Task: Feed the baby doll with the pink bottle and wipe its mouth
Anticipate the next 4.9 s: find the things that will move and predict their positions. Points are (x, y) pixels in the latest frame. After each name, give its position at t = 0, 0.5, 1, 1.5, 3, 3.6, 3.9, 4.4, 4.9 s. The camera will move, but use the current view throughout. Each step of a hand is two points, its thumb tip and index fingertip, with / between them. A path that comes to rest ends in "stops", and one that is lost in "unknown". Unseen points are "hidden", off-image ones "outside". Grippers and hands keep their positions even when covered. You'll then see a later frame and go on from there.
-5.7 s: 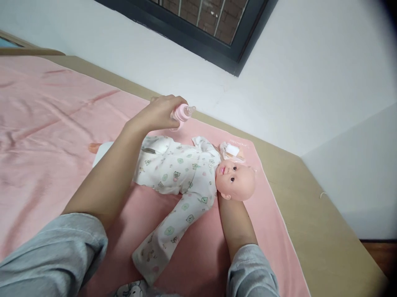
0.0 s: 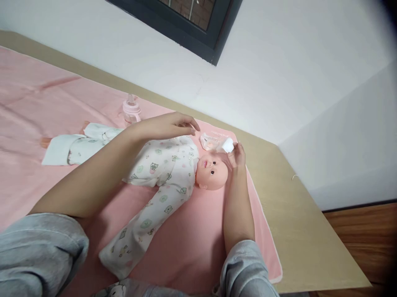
white tissue: (228, 146) (200, 155) (192, 156) (197, 153) (194, 134) (190, 133) (193, 152) (196, 161) (196, 162)
left hand: (194, 134)/(198, 132) (198, 148)/(208, 131) (191, 161)/(197, 157) (194, 156)/(199, 157) (199, 141)/(204, 120) (201, 131)/(199, 132) (200, 156)/(199, 156) (199, 165)/(196, 164) (199, 165)/(195, 163)
right hand: (236, 139)/(235, 144) (216, 132)/(216, 147) (210, 136)/(211, 149) (202, 145)/(205, 136) (198, 139)/(205, 127) (219, 128)/(219, 120) (225, 130)/(222, 131) (215, 146)/(215, 147) (212, 149)/(213, 151)

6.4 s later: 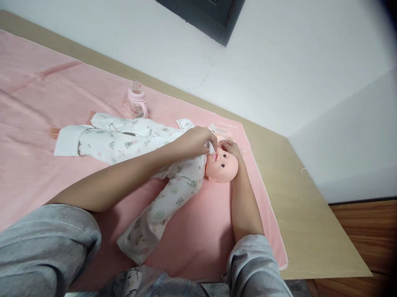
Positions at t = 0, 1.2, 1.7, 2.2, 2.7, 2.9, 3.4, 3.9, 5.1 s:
white tissue: (210, 148) (215, 148) (215, 149) (214, 145) (206, 153) (205, 158) (206, 158) (207, 154) (211, 147)
left hand: (204, 149)/(215, 153) (214, 152)/(219, 151) (213, 153)/(219, 153) (213, 149)/(219, 148) (210, 152)/(216, 154) (210, 157)/(214, 156) (211, 158)/(215, 157) (209, 154)/(215, 155) (211, 149)/(217, 147)

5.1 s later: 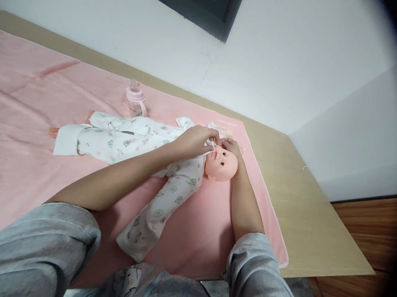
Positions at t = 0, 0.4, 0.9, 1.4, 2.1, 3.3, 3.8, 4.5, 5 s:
white tissue: (210, 145) (211, 144) (212, 150) (212, 150) (208, 136) (226, 133) (226, 123) (221, 126) (221, 126)
left hand: (210, 147)/(217, 145) (211, 147)/(219, 145) (215, 152)/(220, 152) (214, 150)/(220, 150) (213, 134)/(219, 129) (116, 58)/(118, 58) (131, 70)/(129, 65) (141, 91)/(120, 70) (139, 112)/(132, 89)
right hand: (218, 143)/(220, 141) (218, 141)/(220, 141) (216, 143)/(220, 141) (217, 142)/(220, 142) (226, 134)/(224, 134) (233, 135)/(234, 134) (225, 134)/(227, 126) (241, 134)/(238, 131) (237, 145)/(242, 139)

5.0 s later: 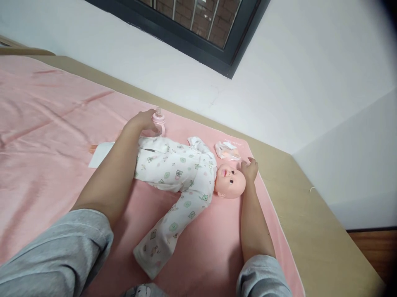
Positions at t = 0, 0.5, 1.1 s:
pink baby bottle: (158, 122) (160, 122) (209, 125)
clear bottle cap: (246, 163) (248, 166) (272, 143)
left hand: (159, 132)/(156, 113) (162, 128)/(160, 116) (208, 135)/(214, 107)
right hand: (244, 163)/(248, 158) (242, 168)/(252, 161) (267, 141)/(279, 136)

